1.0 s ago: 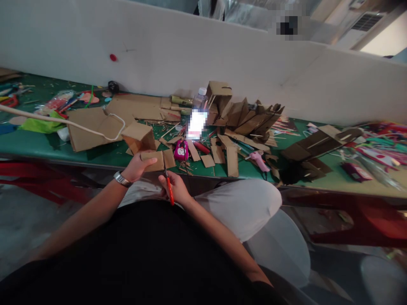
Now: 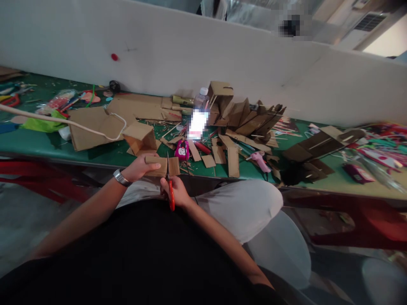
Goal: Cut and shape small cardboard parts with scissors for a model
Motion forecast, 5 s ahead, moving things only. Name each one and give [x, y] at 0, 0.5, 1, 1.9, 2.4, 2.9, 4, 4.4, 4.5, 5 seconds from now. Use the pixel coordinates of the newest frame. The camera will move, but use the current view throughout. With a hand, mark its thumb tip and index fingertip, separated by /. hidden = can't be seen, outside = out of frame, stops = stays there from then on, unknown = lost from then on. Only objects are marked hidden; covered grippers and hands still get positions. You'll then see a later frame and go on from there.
small folded cardboard piece: [157, 166] [159, 168] [157, 169] [156, 173] [155, 170] [157, 180] [161, 178] [151, 165] [147, 161] [144, 153]
small cardboard offcut: [174, 166] [175, 167] [174, 166] [177, 174] [177, 170] [175, 169] stops
left hand: [162, 166]/[158, 163] [163, 166]/[159, 164] [162, 168]/[160, 164] [162, 174]/[160, 168] [159, 170]/[159, 164] [159, 175]/[165, 177] [169, 184]/[168, 178] [160, 173]/[154, 157] [154, 168]/[147, 151] [150, 161]/[140, 144]
right hand: [157, 179]/[162, 188] [157, 178]/[162, 190] [156, 182]/[159, 183] [155, 193]/[158, 186] [160, 187]/[162, 184] [155, 200]/[162, 165] [156, 195]/[162, 171] [155, 193]/[168, 162] [157, 191]/[168, 163] [157, 186]/[166, 167]

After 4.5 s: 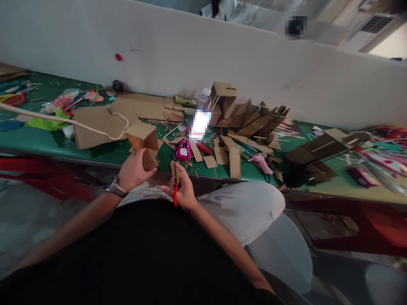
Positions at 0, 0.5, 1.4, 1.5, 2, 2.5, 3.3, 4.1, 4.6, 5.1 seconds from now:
red and yellow scissors: [176, 186] [174, 184] [173, 182] [178, 178] [226, 142] [238, 135] [226, 146] [224, 151] stops
small folded cardboard piece: [149, 160] [147, 153] [148, 148] stops
long cardboard strip: [252, 142] [252, 142] [252, 142] [252, 142] [252, 142] [252, 142] [252, 142] [252, 142] [252, 142] [249, 130]
left hand: [156, 168]/[150, 151] [152, 160]/[142, 143] [153, 152]/[145, 138] [153, 152]/[145, 138] [153, 151]/[147, 140] stops
right hand: [158, 190]/[170, 162] [159, 185]/[167, 167] [164, 180]/[166, 170] [168, 176]/[169, 166] [217, 135]/[221, 133] [233, 139]/[238, 131] [224, 147]/[229, 142] [266, 135]/[265, 138] unknown

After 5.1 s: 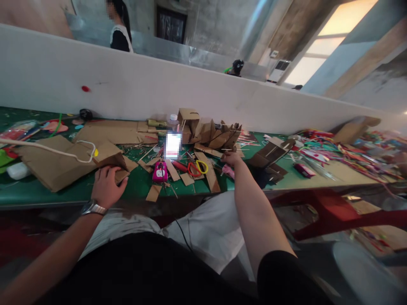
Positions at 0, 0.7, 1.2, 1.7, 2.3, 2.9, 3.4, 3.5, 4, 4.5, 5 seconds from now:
small folded cardboard piece: [121, 175] [122, 176] [122, 175] [121, 175] [118, 175] [117, 176] hidden hidden hidden hidden [116, 186]
long cardboard strip: [215, 145] [213, 139] [201, 151] [211, 134] [161, 171] [145, 196] [142, 197] [142, 197] [142, 196] [142, 196] [146, 191]
left hand: [126, 177]/[120, 168] [126, 177]/[121, 168] [126, 177]/[120, 168] [126, 177]/[118, 167] [128, 179]/[109, 161] [132, 181]/[108, 156] [135, 179]/[113, 161] [134, 179]/[113, 161] [138, 183]/[112, 163] [133, 181]/[113, 162] [131, 186]/[112, 163]

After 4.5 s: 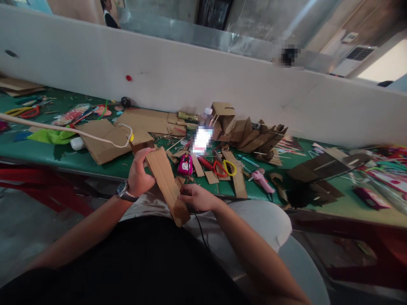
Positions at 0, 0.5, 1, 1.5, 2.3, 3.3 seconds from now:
small folded cardboard piece: hidden [147, 171] [149, 175] [150, 169] [146, 164] [148, 162]
long cardboard strip: [168, 186] [172, 182] [181, 181] [174, 177] [232, 160] [256, 162]
left hand: [162, 170]/[149, 150] [159, 174]/[147, 150] [162, 190]/[160, 159] [160, 174]/[147, 149] [153, 169]/[146, 155] [154, 165]/[149, 155]
right hand: [178, 197]/[182, 198] [185, 190]/[185, 190] [202, 180]/[196, 178] [190, 185]/[190, 187] [241, 164]/[238, 167] [251, 157]/[252, 155]

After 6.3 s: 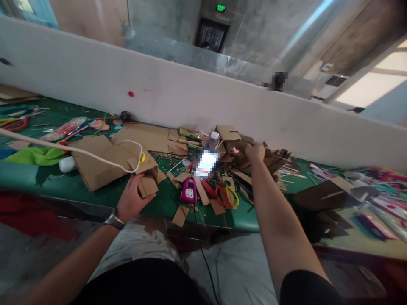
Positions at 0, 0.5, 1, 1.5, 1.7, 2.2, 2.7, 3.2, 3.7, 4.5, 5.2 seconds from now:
small folded cardboard piece: [148, 186] [149, 188] [164, 194] [155, 197] [156, 201] [156, 202] [155, 204] [154, 202] [152, 204] [144, 184] [142, 181]
printed cardboard sheet: [244, 150] [260, 159] [194, 197] [180, 206] [181, 208] [180, 210] [179, 212] [175, 216] [180, 219] stops
left hand: [154, 191]/[145, 174] [156, 194]/[147, 175] [169, 204]/[163, 182] [165, 209]/[161, 183] [164, 213]/[163, 186] [159, 220]/[161, 187] [155, 208]/[160, 187] [151, 195]/[167, 188] [149, 191]/[156, 189] [145, 181]/[143, 172] [146, 186]/[140, 169]
right hand: [246, 144]/[247, 143] [276, 157]/[275, 156] [210, 183]/[213, 184] [191, 194]/[194, 195] [192, 194]/[196, 195] [193, 195]/[197, 195] [193, 196]/[196, 196] [188, 201]/[190, 200] [190, 201]/[192, 191] [191, 199]/[192, 191] [191, 198]/[192, 188]

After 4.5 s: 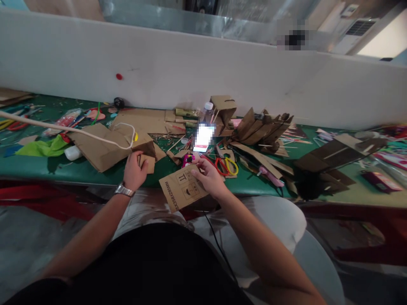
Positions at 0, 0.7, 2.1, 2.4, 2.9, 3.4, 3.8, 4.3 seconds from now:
small folded cardboard piece: [147, 164] [145, 161] [160, 170] [167, 175] [174, 185] [177, 186] [176, 188] [174, 182]
printed cardboard sheet: [183, 187] [183, 187] [177, 178] [181, 180] [183, 192] [179, 203] [180, 206] [179, 198]
left hand: [148, 160]/[144, 153] [150, 166]/[141, 151] [164, 180]/[156, 162] [171, 188]/[162, 168] [177, 199]/[171, 180] [171, 197]/[170, 172] [166, 188]/[171, 173] [173, 190]/[175, 187]
right hand: [191, 170]/[192, 164] [191, 169]/[192, 161] [186, 190]/[179, 188] [179, 186]/[180, 165] [180, 197]/[175, 169] [178, 200]/[176, 171] [177, 205]/[175, 172] [179, 190]/[178, 172]

